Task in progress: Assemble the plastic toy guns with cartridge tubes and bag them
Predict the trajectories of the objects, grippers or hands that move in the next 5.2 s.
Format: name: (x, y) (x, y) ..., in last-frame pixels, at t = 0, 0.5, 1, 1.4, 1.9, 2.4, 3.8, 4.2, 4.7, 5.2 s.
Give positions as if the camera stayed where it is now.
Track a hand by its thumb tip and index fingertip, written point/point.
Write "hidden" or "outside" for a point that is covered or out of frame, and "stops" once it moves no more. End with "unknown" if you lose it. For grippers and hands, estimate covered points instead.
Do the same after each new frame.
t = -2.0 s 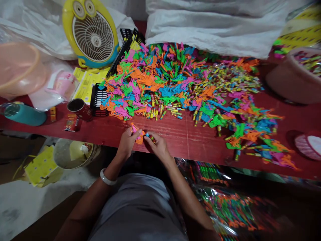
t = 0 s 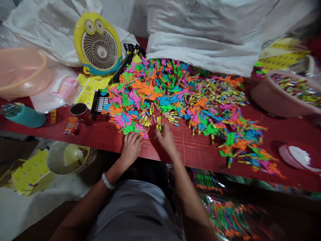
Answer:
green toy gun with pink trigger: (141, 131) (143, 129) (144, 139) (140, 141) (140, 143) (156, 140) hidden hidden hidden hidden
yellow cartridge tube: (159, 125) (156, 139) (158, 140) (152, 140) (149, 141) (164, 141) hidden hidden hidden hidden
pink toy gun with orange trigger: hidden hidden (139, 131) (139, 131) (139, 131) (139, 131) (144, 141) (142, 144) (143, 148) hidden
patterned cartridge tube: hidden hidden hidden hidden hidden hidden (154, 142) (152, 144) (153, 151) hidden
left hand: (141, 142)/(144, 137) (141, 137)/(141, 134) (144, 138)/(145, 137) (142, 137)/(140, 138) (142, 138)/(141, 139) (145, 138)/(145, 139) (146, 136)/(144, 138) (144, 140)/(142, 141) (148, 142)/(144, 146) (133, 138)/(130, 134)
right hand: (156, 129)/(156, 126) (149, 139)/(149, 139) (151, 136)/(151, 140) (148, 141)/(149, 138) (146, 142)/(145, 139) (163, 141)/(161, 139) (148, 142)/(148, 140) (146, 143)/(146, 142) (149, 150)/(147, 147) (166, 134)/(164, 131)

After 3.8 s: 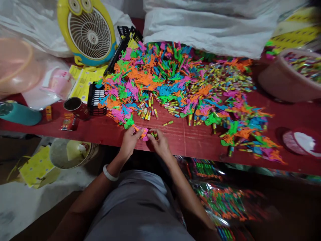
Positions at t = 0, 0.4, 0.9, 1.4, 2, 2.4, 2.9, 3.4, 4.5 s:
pink toy gun with orange trigger: (143, 133) (142, 136) (143, 141) hidden hidden hidden hidden hidden hidden
patterned cartridge tube: (153, 134) (152, 136) (153, 143) hidden hidden hidden hidden hidden hidden
green toy gun: (129, 123) (129, 123) (129, 123) (132, 125) (141, 130) (139, 130) (137, 131) (137, 127) hidden
green-tipped cartridge tube: (169, 123) (169, 123) (169, 123) (167, 124) (158, 128) (150, 130) (151, 133) (146, 135) hidden
left hand: (145, 129)/(143, 130) (144, 133)/(142, 133) (147, 135)/(144, 138) (132, 131)/(129, 127) (146, 135)/(143, 130) (146, 134)/(143, 130) (143, 131)/(141, 130) (141, 129)/(140, 128) (137, 123)/(136, 125)
right hand: (147, 134)/(147, 132) (146, 135)/(146, 134) (149, 142)/(147, 140) (166, 126)/(165, 122) (157, 128)/(161, 127) (147, 131)/(148, 132) (148, 134)/(146, 131) (144, 139)/(141, 135) (140, 136)/(139, 135)

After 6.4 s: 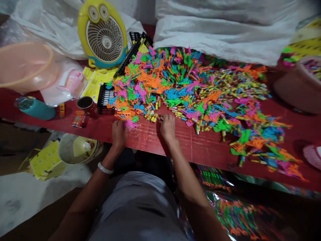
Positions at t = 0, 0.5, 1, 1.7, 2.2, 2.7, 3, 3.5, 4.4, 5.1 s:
pink toy gun: (130, 124) (146, 128) (140, 132) (144, 135) (144, 135) (178, 118) stops
yellow-tipped cartridge tube: (160, 118) (159, 127) (156, 135) (155, 136) (155, 136) (185, 125) stops
green toy gun: (134, 119) (134, 119) (134, 119) (134, 119) (134, 119) (134, 120) (140, 135) (144, 136) (142, 141) (139, 142)
pink-tipped cartridge tube: hidden hidden (156, 124) (156, 124) (156, 124) (156, 124) (155, 129) (149, 134) (143, 130) (145, 135)
left hand: (127, 127)/(127, 121) (145, 132)/(141, 125) (145, 129)/(146, 130) (149, 133)/(148, 133) (147, 134)/(146, 135) (136, 128)/(134, 126) (137, 136)/(135, 132) (142, 135)/(143, 133) (141, 137)/(140, 138) (140, 137)/(139, 139)
right hand: (160, 119)/(159, 116) (152, 126)/(154, 131) (151, 135)/(149, 133) (150, 136)/(146, 135) (148, 138)/(146, 141) (172, 125)/(169, 119) (155, 130)/(153, 128) (149, 135)/(145, 133) (146, 129)/(142, 127) (148, 140)/(140, 137)

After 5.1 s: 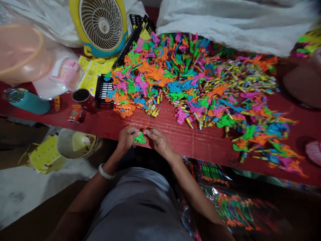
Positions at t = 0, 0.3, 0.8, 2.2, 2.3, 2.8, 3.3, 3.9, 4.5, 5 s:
green toy gun: (140, 139) (151, 133) (174, 111) stops
pink-tipped cartridge tube: (146, 131) (160, 131) hidden hidden hidden hidden hidden hidden hidden hidden
orange toy gun: hidden hidden (131, 116) (140, 127) (140, 127) (141, 128) (140, 133) (184, 111) stops
yellow cartridge tube: hidden hidden (154, 114) (151, 126) (151, 126) (153, 127) (151, 137) (190, 120) stops
orange toy gun with blue trigger: hidden hidden hidden (125, 119) (125, 119) (125, 119) (125, 119) (138, 123) (143, 135) (141, 141)
yellow cartridge tube: hidden hidden hidden hidden hidden hidden hidden (151, 127) (149, 129) (148, 138)
left hand: (140, 133)/(140, 135) (142, 128)/(142, 132) (127, 121)/(129, 115) (143, 123)/(140, 125) (144, 123)/(140, 124) (143, 124)/(140, 127) (145, 126)/(141, 130) (135, 127)/(136, 124) (142, 132)/(146, 132) (141, 135)/(142, 138)
right hand: (149, 136)/(140, 133) (160, 135)/(152, 131) (154, 117)/(150, 112) (149, 127)/(148, 124) (149, 126)/(148, 124) (149, 128)/(149, 125) (152, 136)/(147, 133) (146, 128)/(147, 121) (147, 129)/(143, 126) (146, 137)/(140, 136)

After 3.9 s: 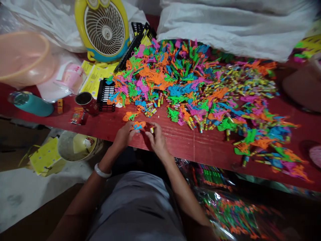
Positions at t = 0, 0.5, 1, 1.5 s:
orange toy gun with blue trigger: (139, 126) (144, 137) (142, 144) (183, 114)
yellow cartridge tube: (152, 130) (151, 131) (149, 141) hidden
left hand: (136, 130)/(137, 126) (143, 134)/(147, 135) (143, 137)/(143, 140) (131, 118)/(130, 111)
right hand: (147, 131)/(148, 124) (148, 132)/(144, 128) (148, 140)/(141, 139) unknown

